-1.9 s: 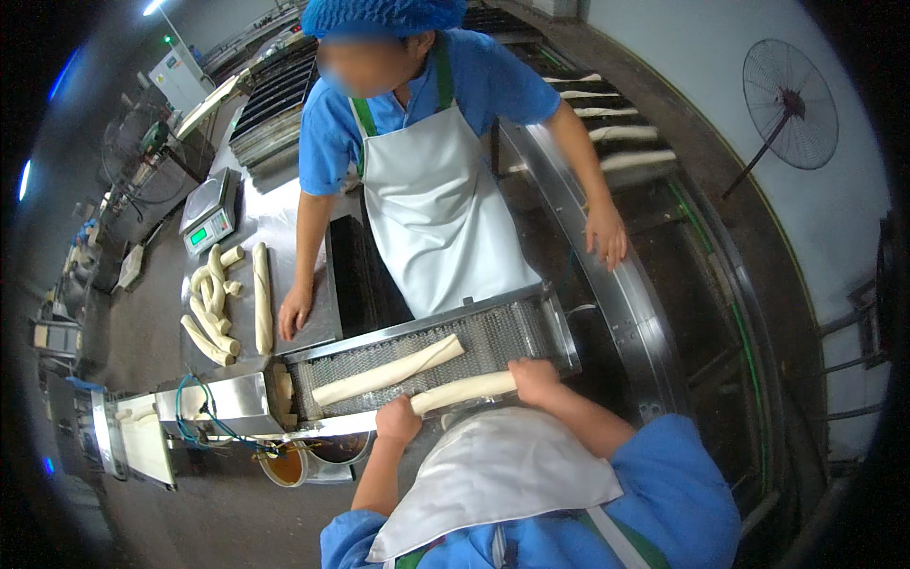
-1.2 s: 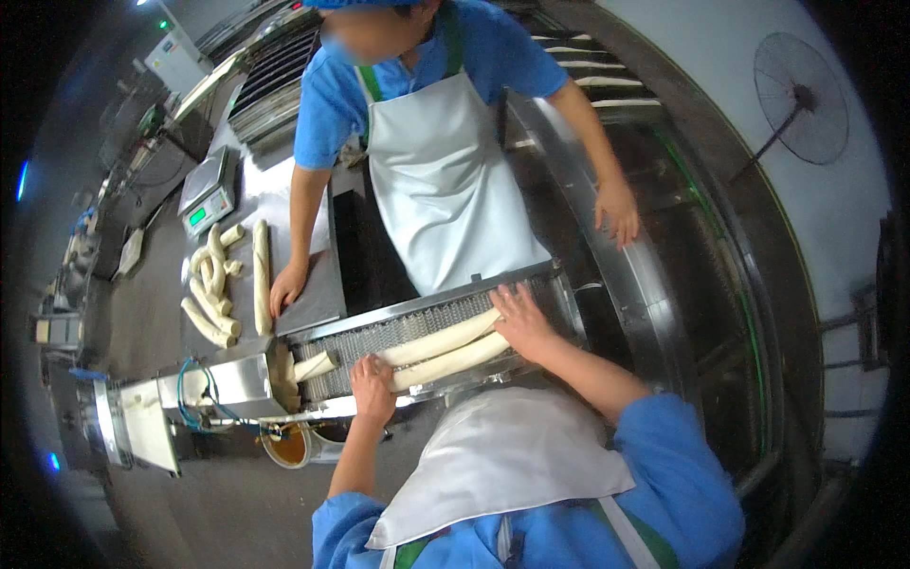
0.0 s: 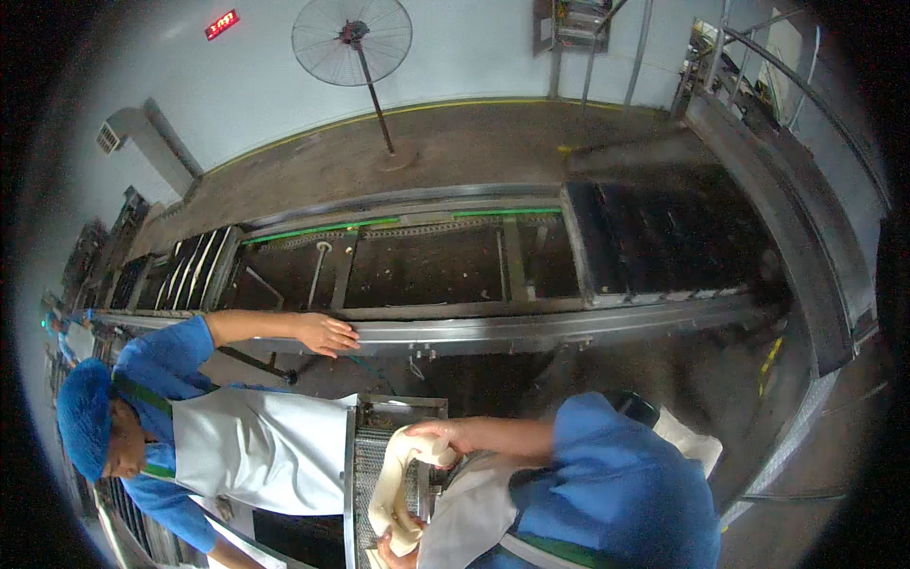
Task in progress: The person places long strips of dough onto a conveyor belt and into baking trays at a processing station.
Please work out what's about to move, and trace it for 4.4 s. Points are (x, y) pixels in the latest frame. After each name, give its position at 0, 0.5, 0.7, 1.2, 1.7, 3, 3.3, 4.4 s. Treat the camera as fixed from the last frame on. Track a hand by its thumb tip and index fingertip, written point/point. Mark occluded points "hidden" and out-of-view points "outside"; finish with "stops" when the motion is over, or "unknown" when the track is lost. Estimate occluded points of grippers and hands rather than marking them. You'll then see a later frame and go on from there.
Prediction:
long dough strip: (402, 486) (414, 471) (406, 470) (375, 500) (395, 515) (434, 451) (446, 465) (696, 231)
long dough strip: (387, 481) (399, 464) (392, 462) (361, 488) (386, 510) (424, 440) (437, 455) (685, 243)
left hand: (406, 513)/(402, 502) (362, 436)/(375, 425) (352, 514)/(370, 493) (341, 545)/(355, 533) outside/(391, 559) (375, 433)/(382, 425) (386, 473)/(393, 465) (592, 217)/(589, 218)
right hand: (411, 433)/(405, 446) (425, 424)/(420, 438) (427, 419)/(416, 436) (384, 428)/(392, 458) (390, 459)/(391, 471) (473, 412)/(461, 418) (504, 460)/(492, 432) (703, 288)/(680, 283)

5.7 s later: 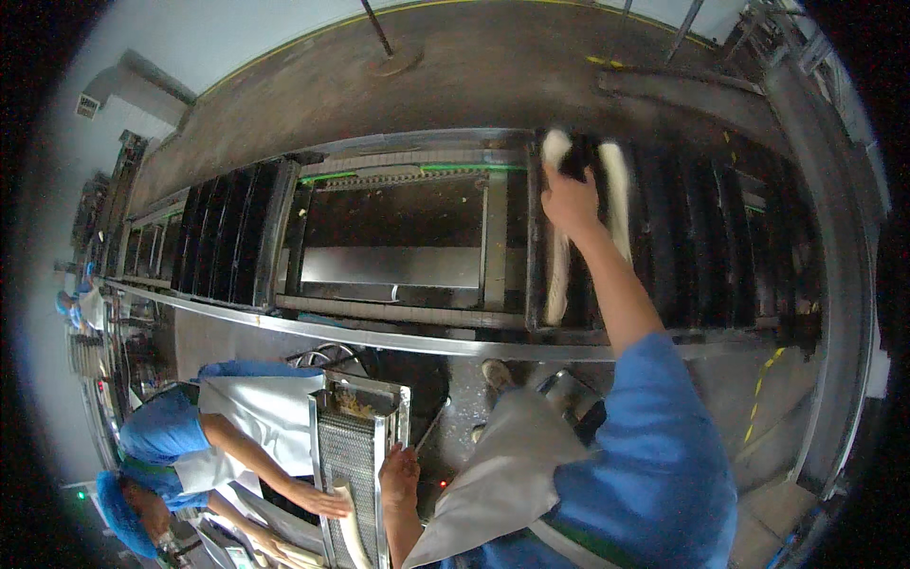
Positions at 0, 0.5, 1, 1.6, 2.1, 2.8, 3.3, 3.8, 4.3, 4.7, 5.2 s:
long dough strip: (559, 242) (143, 293) stops
long dough strip: (617, 199) (563, 204) (480, 203) (152, 292) stops
left hand: (399, 450)/(397, 444) (393, 470)/(393, 464) (382, 504)/(383, 497) (368, 545)/(350, 546) (363, 538)/(342, 550) (374, 530)/(362, 544) (372, 543)/(350, 551) (373, 536)/(355, 536) (362, 546)/(342, 555) (383, 541)/(367, 553) (371, 551)/(353, 564)
right hand: (558, 195)/(551, 169) (547, 284)/(552, 248) (490, 282)/(488, 252) (520, 385)/(514, 371) (505, 373)/(503, 365) (511, 360)/(509, 357) (499, 370)/(496, 368) (489, 377)/(486, 370) (499, 368)/(496, 364) (502, 362)/(502, 360) (498, 371)/(493, 366)

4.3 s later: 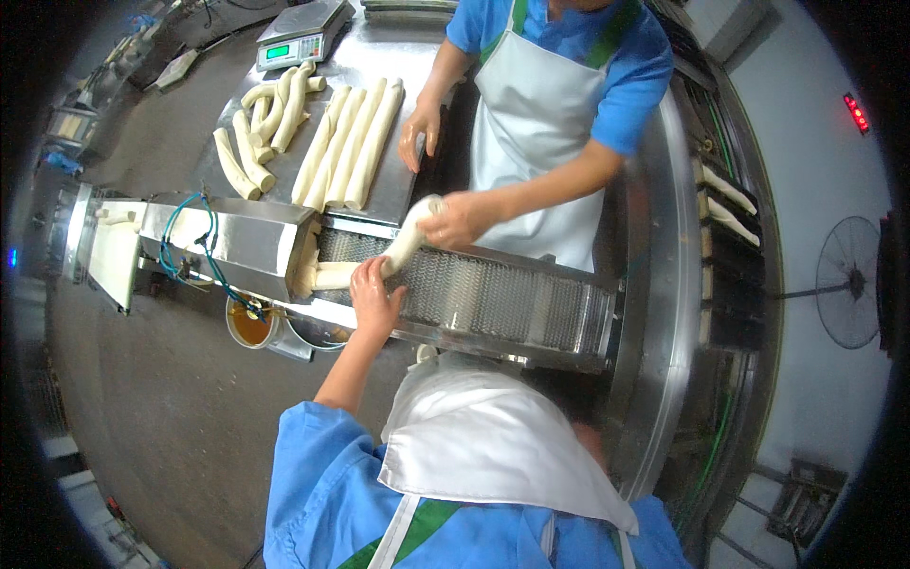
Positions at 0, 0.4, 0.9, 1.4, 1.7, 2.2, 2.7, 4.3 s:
long dough strip: hidden hidden (323, 256) (351, 264) (354, 271) (360, 283) (394, 309) (614, 343)
left hand: (399, 291)/(384, 260) (392, 309)/(367, 282) (372, 289)/(347, 258) (371, 280)/(367, 249) (394, 283)/(380, 259) (422, 293)/(407, 286) (467, 344)/(448, 346) (484, 342)/(483, 336)
right hand: (568, 428)/(568, 423) (567, 427)/(566, 425) (569, 429)/(569, 423) (571, 436)/(572, 430) (572, 433)/(574, 425) (568, 438)/(571, 433) (566, 419)/(568, 413) (596, 347)/(581, 349)

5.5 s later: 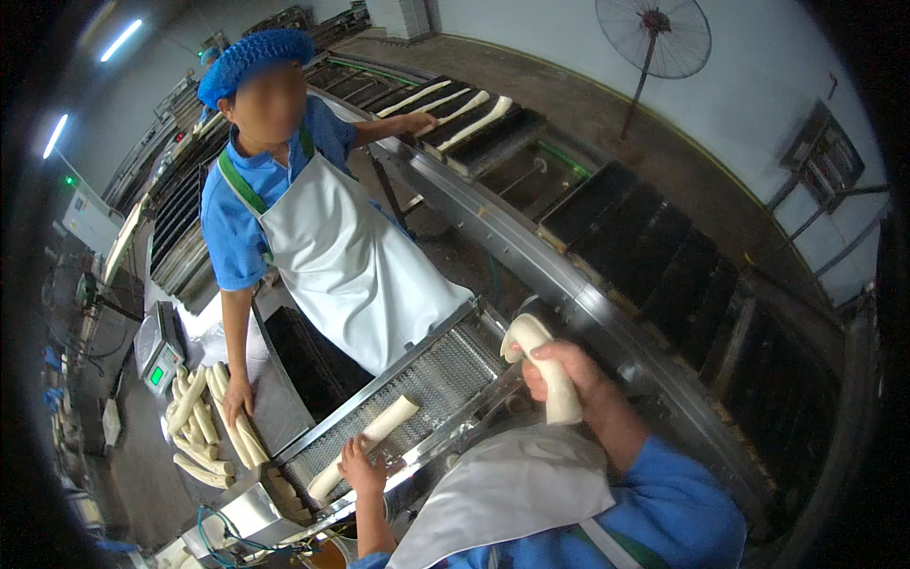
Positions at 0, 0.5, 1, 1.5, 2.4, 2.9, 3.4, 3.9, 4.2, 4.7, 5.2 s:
long dough strip: (540, 356) (524, 105) (492, 107) (492, 107) (492, 107) (492, 107) (492, 107) hidden hidden hidden hidden
long dough strip: (364, 444) (388, 426) (418, 401) (451, 371) (684, 274) (679, 253) (652, 259) (594, 228) (578, 207) stops
long dough strip: hidden (309, 461) (309, 461) (309, 461) (309, 461) (309, 461) (309, 461) (393, 348) (425, 329) (474, 329) (615, 206)
left hand: (382, 459)/(359, 436) (387, 462)/(361, 442) (401, 446)/(384, 425) (444, 412)/(433, 408) (432, 434)/(432, 432) (451, 433)/(452, 427) (446, 425)/(437, 418) (426, 427)/(410, 400) (437, 412)/(426, 387) (476, 431)/(479, 420) (456, 436)/(463, 421)
right hand: (536, 353)/(520, 351) (520, 96)/(515, 104) (482, 371)/(478, 367) (484, 388)/(480, 395) (667, 278)/(662, 276) (662, 284)/(657, 288) (644, 288)/(651, 294) (588, 274)/(595, 262) (455, 394)/(461, 400) (462, 388)/(466, 386) (615, 215)/(627, 217)

